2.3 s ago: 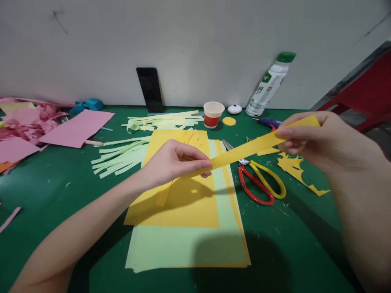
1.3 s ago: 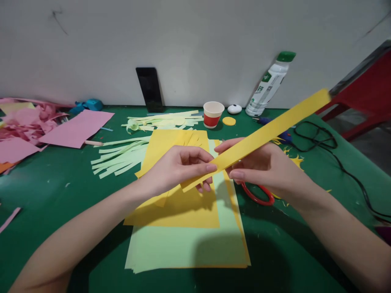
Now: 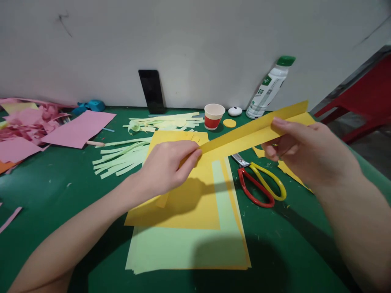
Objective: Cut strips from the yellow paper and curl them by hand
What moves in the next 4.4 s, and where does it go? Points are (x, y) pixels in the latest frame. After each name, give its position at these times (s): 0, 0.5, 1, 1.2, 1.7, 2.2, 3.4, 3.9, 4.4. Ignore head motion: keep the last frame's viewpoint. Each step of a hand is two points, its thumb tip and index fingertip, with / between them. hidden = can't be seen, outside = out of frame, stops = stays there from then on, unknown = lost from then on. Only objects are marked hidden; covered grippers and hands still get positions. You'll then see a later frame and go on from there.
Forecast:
long folded yellow paper strip: (235, 141) (203, 157) (224, 158) (223, 156) (221, 177) (221, 177) (213, 185) (220, 184) (237, 179)
left hand: (199, 151)/(190, 165) (213, 169)/(228, 159) (213, 168)/(222, 158) (211, 165)/(218, 160) (220, 180)/(216, 190) (219, 177)/(218, 188) (200, 185)/(202, 196) (213, 179)/(213, 188) (201, 166)/(201, 174)
right hand: (266, 120)/(269, 134) (228, 159)/(219, 168) unknown

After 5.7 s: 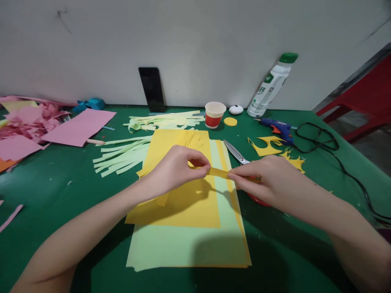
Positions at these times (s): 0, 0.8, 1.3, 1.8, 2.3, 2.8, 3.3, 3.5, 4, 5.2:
long folded yellow paper strip: (222, 174) (224, 180) (222, 177) (231, 177) (253, 202) (258, 188) (221, 169) (227, 164) (226, 165) (226, 177)
left hand: (206, 169)/(210, 174) (218, 180)/(220, 184) (209, 171)/(209, 176) (202, 173)/(203, 177) (216, 179)/(218, 182) (196, 153)/(197, 155) (218, 169)/(217, 176) (209, 157)/(209, 163) (205, 168)/(197, 173) (195, 170)/(188, 185)
right hand: (230, 177)/(254, 195) (223, 183)/(231, 198) (229, 179)/(248, 197) unknown

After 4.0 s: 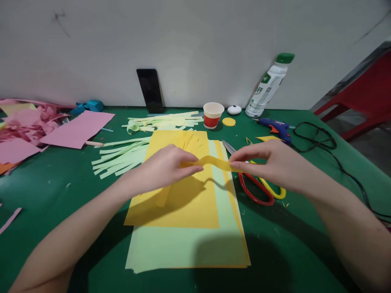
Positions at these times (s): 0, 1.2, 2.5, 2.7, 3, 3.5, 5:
long folded yellow paper strip: (224, 165) (224, 177) (208, 173) (206, 170) (198, 163) (212, 183) (212, 176)
left hand: (202, 169)/(195, 174) (193, 170)/(186, 186) (200, 171)/(197, 180) (197, 168)/(192, 179) (193, 163)/(185, 175) (215, 186)/(207, 196) (207, 175)/(210, 180)
right hand: (230, 163)/(230, 169) (228, 172)/(236, 181) (237, 173)/(247, 177) (246, 171)/(257, 177) (257, 157)/(261, 167) (216, 181)/(215, 188) (222, 176)/(221, 185)

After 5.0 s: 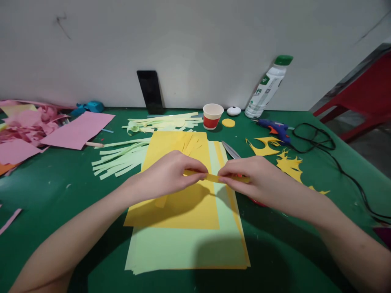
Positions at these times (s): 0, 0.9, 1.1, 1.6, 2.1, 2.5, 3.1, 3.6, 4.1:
long folded yellow paper strip: (211, 177) (211, 164) (215, 145) (226, 170) (224, 162) (224, 163) (216, 170) (224, 154) (216, 157)
left hand: (207, 176)/(210, 181) (197, 163)/(198, 167) (194, 155)/(195, 157) (223, 187)/(227, 167) (221, 176)/(217, 165) (222, 176)/(219, 167) (204, 169)/(195, 180) (215, 168)/(221, 151) (207, 165)/(207, 160)
right hand: (221, 177)/(220, 186) (245, 155)/(245, 160) (256, 146)/(254, 150) (232, 169)/(233, 177) (262, 163)/(233, 132) (223, 170)/(219, 159) (230, 155)/(237, 168) (222, 159)/(217, 172) (225, 163)/(226, 145)

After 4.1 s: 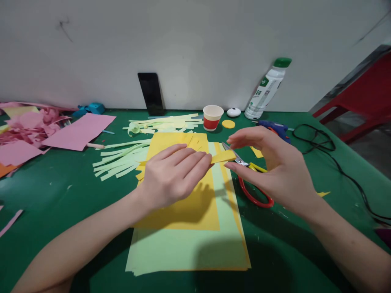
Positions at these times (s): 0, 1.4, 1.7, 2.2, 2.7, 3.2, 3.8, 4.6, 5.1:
long folded yellow paper strip: (216, 158) (204, 185) (215, 169) (217, 183) (216, 167) (217, 178) (218, 169) (218, 183) (218, 174)
left hand: (207, 166)/(207, 161) (217, 176)/(215, 187) (210, 171)/(207, 184) (215, 184)/(211, 189) (200, 165)/(201, 171) (212, 172)/(213, 176) (205, 167)/(206, 172) (210, 180)/(211, 184) (203, 170)/(205, 175)
right hand: (225, 164)/(226, 146) (236, 168)/(244, 182) (255, 152)/(254, 164) (222, 179)/(218, 189) (240, 160)/(240, 168) (223, 176)/(219, 183) (231, 166)/(228, 173) (221, 182)/(229, 199) (230, 175)/(230, 189)

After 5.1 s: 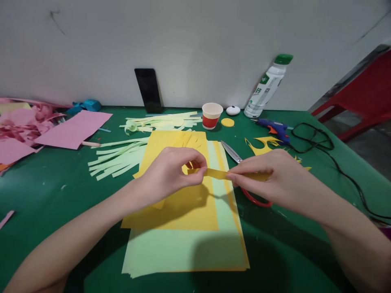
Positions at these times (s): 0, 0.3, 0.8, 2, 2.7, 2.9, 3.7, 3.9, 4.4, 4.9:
long folded yellow paper strip: (217, 174) (217, 174) (214, 173) (217, 183) (219, 181) (217, 180) (233, 174) (239, 180) (218, 188) (221, 175)
left hand: (202, 170)/(203, 175) (205, 168)/(208, 173) (222, 180)/(218, 177) (207, 178)/(214, 182) (214, 182)/(218, 185) (210, 179)/(215, 183) (192, 153)/(193, 156) (205, 151)/(206, 161) (221, 179)/(203, 196) (209, 161)/(195, 180)
right hand: (230, 175)/(230, 189) (226, 175)/(222, 183) (223, 177)/(226, 194) (222, 182)/(233, 205) (220, 184)/(229, 205) (221, 181)/(225, 201) (232, 174)/(242, 196) (226, 171)/(229, 189) (215, 185)/(219, 202) (227, 179)/(238, 197)

